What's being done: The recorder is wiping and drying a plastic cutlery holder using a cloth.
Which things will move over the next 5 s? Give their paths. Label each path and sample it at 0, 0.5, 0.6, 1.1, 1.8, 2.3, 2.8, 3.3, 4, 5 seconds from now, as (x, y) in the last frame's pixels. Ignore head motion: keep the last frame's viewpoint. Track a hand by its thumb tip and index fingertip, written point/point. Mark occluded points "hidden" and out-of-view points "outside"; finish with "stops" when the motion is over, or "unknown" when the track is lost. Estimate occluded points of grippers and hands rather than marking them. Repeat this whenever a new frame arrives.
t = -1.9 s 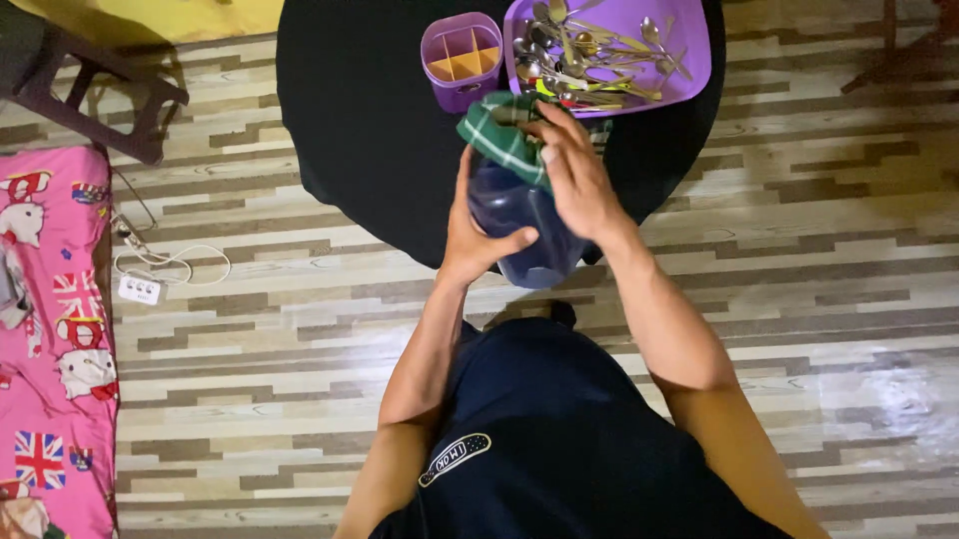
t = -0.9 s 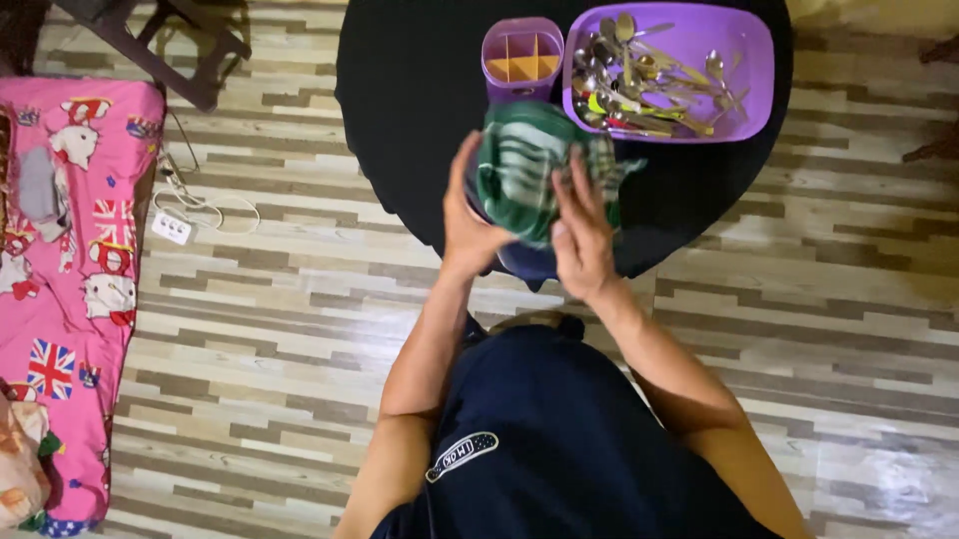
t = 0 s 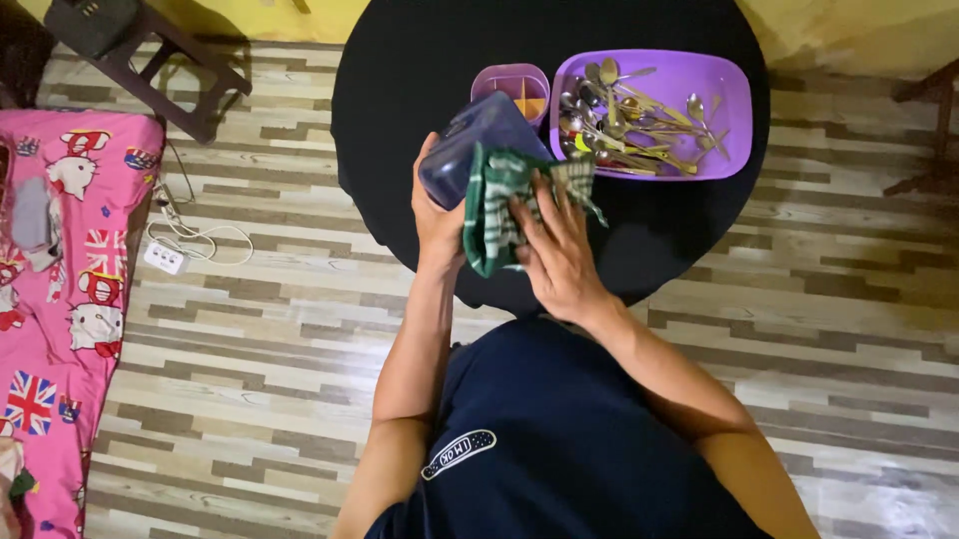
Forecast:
translucent blue plastic lid: (472, 150) (518, 227) (517, 232) (527, 244) (526, 213) (526, 207) (521, 222) (528, 240) (519, 230) (534, 228)
green checked cloth: (509, 202) (530, 135) (547, 172) (564, 158) (588, 221) (600, 227) (569, 198) (566, 159) (526, 163) (589, 170)
left hand: (485, 188)/(437, 135) (504, 233)/(471, 158) (490, 236)/(472, 170) (491, 244)/(490, 176) (479, 211)/(467, 177) (531, 239)/(473, 169) (519, 251)/(516, 194) (515, 271)/(519, 216) (514, 231)/(511, 186) (528, 249)/(529, 185)
right hand: (523, 244)/(514, 196) (554, 157)/(540, 124) (561, 188)/(544, 162) (573, 201)/(559, 177) (572, 235)/(573, 214) (566, 253)/(563, 249) (574, 216)/(584, 172) (579, 176)/(565, 152) (546, 183)/(559, 133) (595, 174)/(583, 178)

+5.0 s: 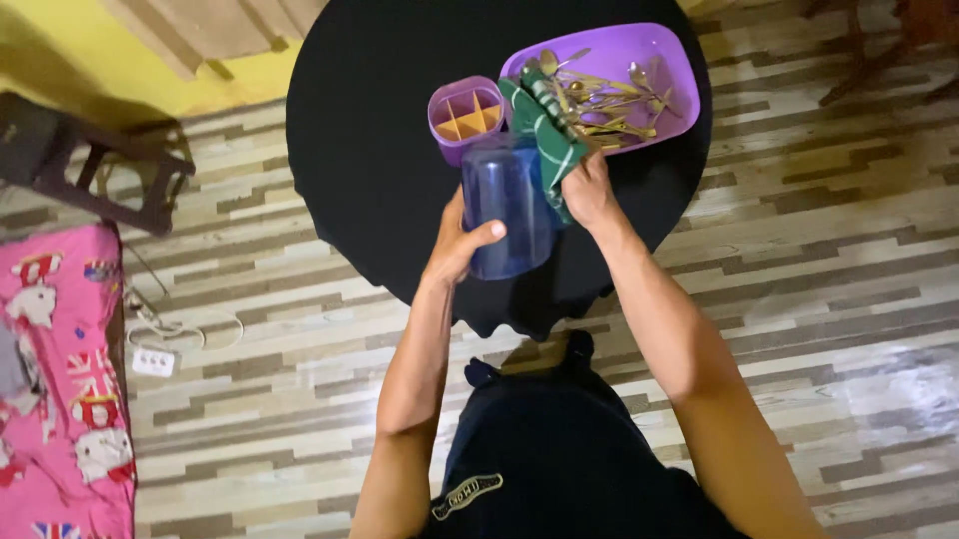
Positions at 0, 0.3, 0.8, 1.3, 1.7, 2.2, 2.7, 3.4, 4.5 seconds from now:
translucent blue plastic lid: (506, 207) (512, 201) (511, 174) (496, 178) (520, 202) (510, 201) (494, 193) (431, 151) (489, 188)
green checked cloth: (545, 138) (573, 168) (560, 127) (548, 127) (514, 136) (513, 126) (506, 125) (519, 135) (537, 150)
left hand: (506, 228)/(491, 167) (473, 222)/(487, 180) (518, 192)/(470, 136) (510, 183)/(461, 160) (530, 218)/(469, 144) (525, 229)/(467, 144) (520, 198)/(452, 130) (440, 170)/(416, 158) (476, 183)/(463, 157)
right hand: (552, 139)/(542, 148) (580, 162)/(556, 151) (555, 152)/(558, 115) (546, 156)/(547, 120) (526, 157)/(519, 151) (518, 148)/(501, 131) (507, 169)/(502, 125) (467, 178)/(478, 105) (538, 167)/(560, 102)

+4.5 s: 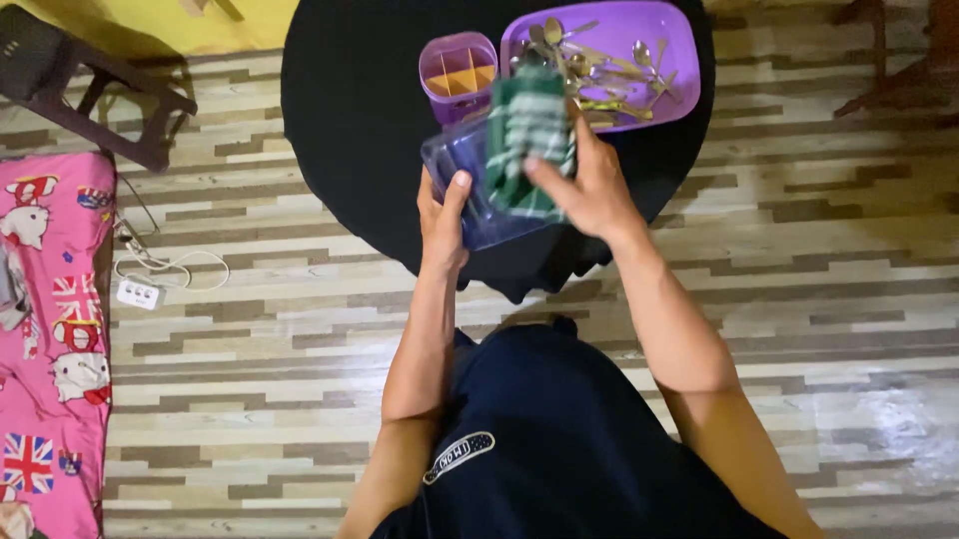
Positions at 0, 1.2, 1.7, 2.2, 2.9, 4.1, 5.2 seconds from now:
translucent blue plastic lid: (479, 180) (506, 199) (482, 174) (484, 189) (441, 165) (442, 117) (467, 118)
green checked cloth: (530, 147) (576, 136) (541, 145) (528, 140) (472, 134) (487, 101) (464, 161)
left hand: (465, 174)/(457, 145) (496, 231)/(487, 156) (458, 181)/(442, 143) (442, 191)/(437, 160) (420, 162)/(410, 149) (409, 136)/(407, 127) (417, 117)/(438, 118)
right hand: (529, 165)/(559, 100) (572, 141)/(533, 132) (512, 193)/(552, 127) (527, 178)/(529, 180) (476, 199)/(494, 138) (527, 62)/(505, 71) (451, 168)/(443, 143)

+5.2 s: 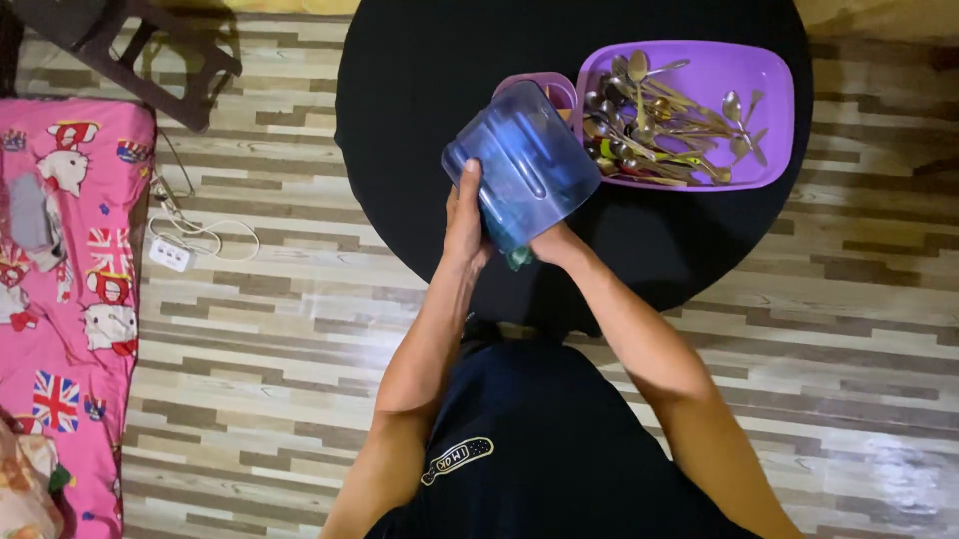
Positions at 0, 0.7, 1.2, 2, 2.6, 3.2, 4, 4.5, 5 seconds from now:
translucent blue plastic lid: (521, 165) (446, 142) (474, 163) (431, 130) (427, 95) (431, 124) (439, 127) (441, 124) (466, 115)
green checked cloth: (517, 240) (538, 236) (552, 216) (527, 223) (541, 216) stops
left hand: (469, 163)/(490, 156) (433, 157)/(436, 139) (479, 212)/(452, 149) (440, 199)/(410, 132) (441, 167)/(419, 100) (413, 135)/(445, 156) (404, 134)/(446, 165) (406, 136)/(443, 174) (399, 166)/(430, 198)
right hand: (496, 211)/(491, 182) (588, 219)/(563, 202) (568, 188)/(553, 179) (515, 217)/(526, 176) (469, 157)/(471, 81) (469, 121)/(486, 102) (495, 144)/(498, 146) (491, 142)/(498, 147) (485, 149)/(495, 136)

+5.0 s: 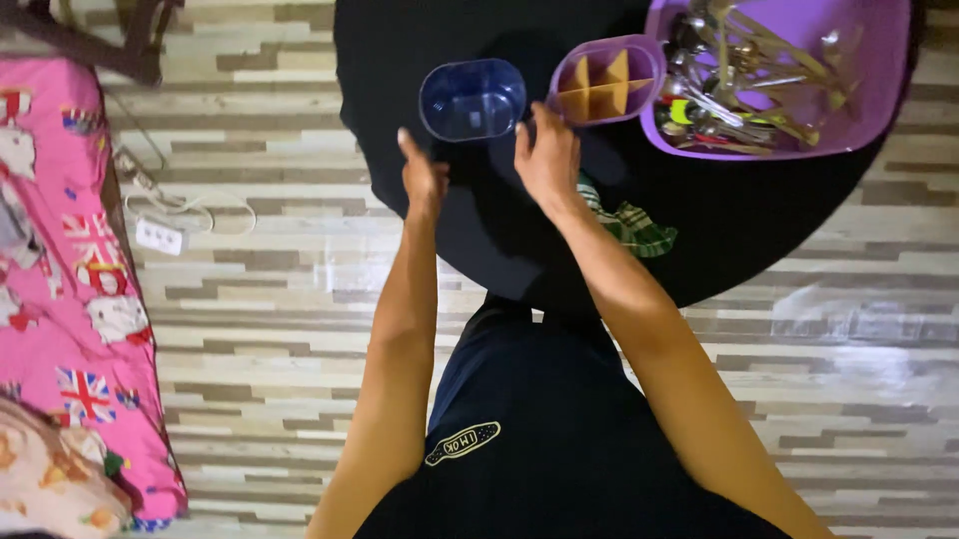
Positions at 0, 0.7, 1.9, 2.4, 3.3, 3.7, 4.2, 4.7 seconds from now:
green checked cloth: (629, 225) (629, 225) (650, 227) (785, 241) (739, 372) (773, 357) (825, 404) (850, 322)
purple cutlery holder with orange dividers: (605, 82) (626, 81) (645, 232) (661, 305) (777, 282) (801, 294) (839, 432) (826, 419)
left hand: (402, 135)/(440, 165) (592, 144)/(530, 92) (623, 246)/(562, 202) (631, 286)/(580, 219) (654, 260)/(635, 229) (682, 272)/(665, 241) (737, 356)/(724, 271) (715, 355)/(699, 277)
right hand: (521, 124)/(533, 104) (636, 101)/(679, 67) (626, 245)/(620, 198) (811, 201)/(793, 191) (670, 290)/(701, 269) (691, 278)/(724, 265) (771, 291)/(779, 275) (772, 240)/(799, 220)

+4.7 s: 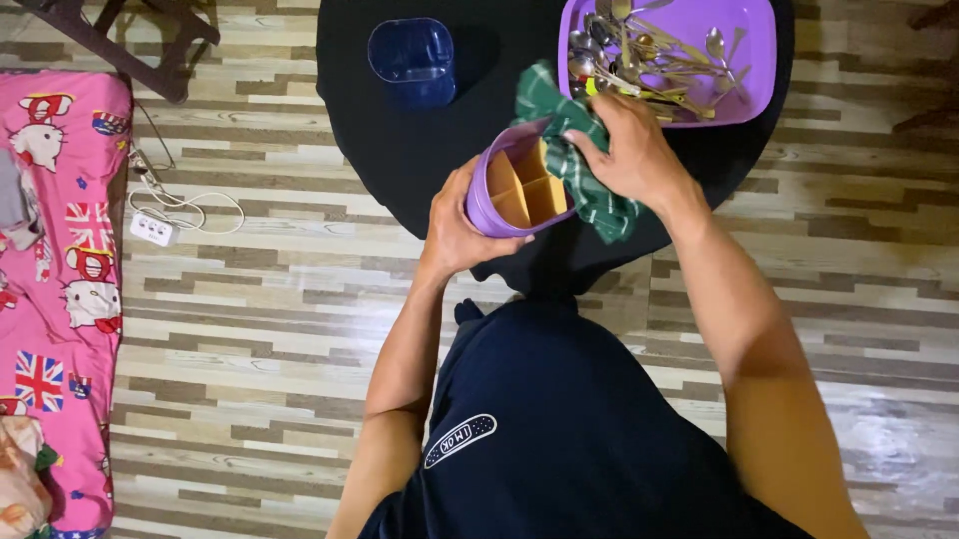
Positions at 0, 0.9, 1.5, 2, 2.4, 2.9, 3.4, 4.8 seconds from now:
green checked cloth: (577, 153) (546, 183) (567, 133) (570, 184) (593, 153) (567, 144) (532, 186) (565, 145)
purple cutlery holder with orange dividers: (520, 183) (514, 183) (501, 173) (510, 190) (520, 146) (508, 125) (483, 99) (500, 134)
left hand: (525, 239)/(493, 153) (527, 221)/(495, 155) (525, 220)/(480, 142) (531, 252)/(505, 158) (530, 212)/(493, 144) (540, 177)/(493, 126) (508, 148)/(456, 107) (513, 173)/(479, 136)
right hand: (567, 144)/(582, 125) (560, 196)/(552, 167) (559, 98)/(562, 70) (539, 149)/(550, 126) (598, 159)/(594, 143) (566, 167)/(572, 127) (506, 233)/(522, 179) (573, 123)/(565, 104)

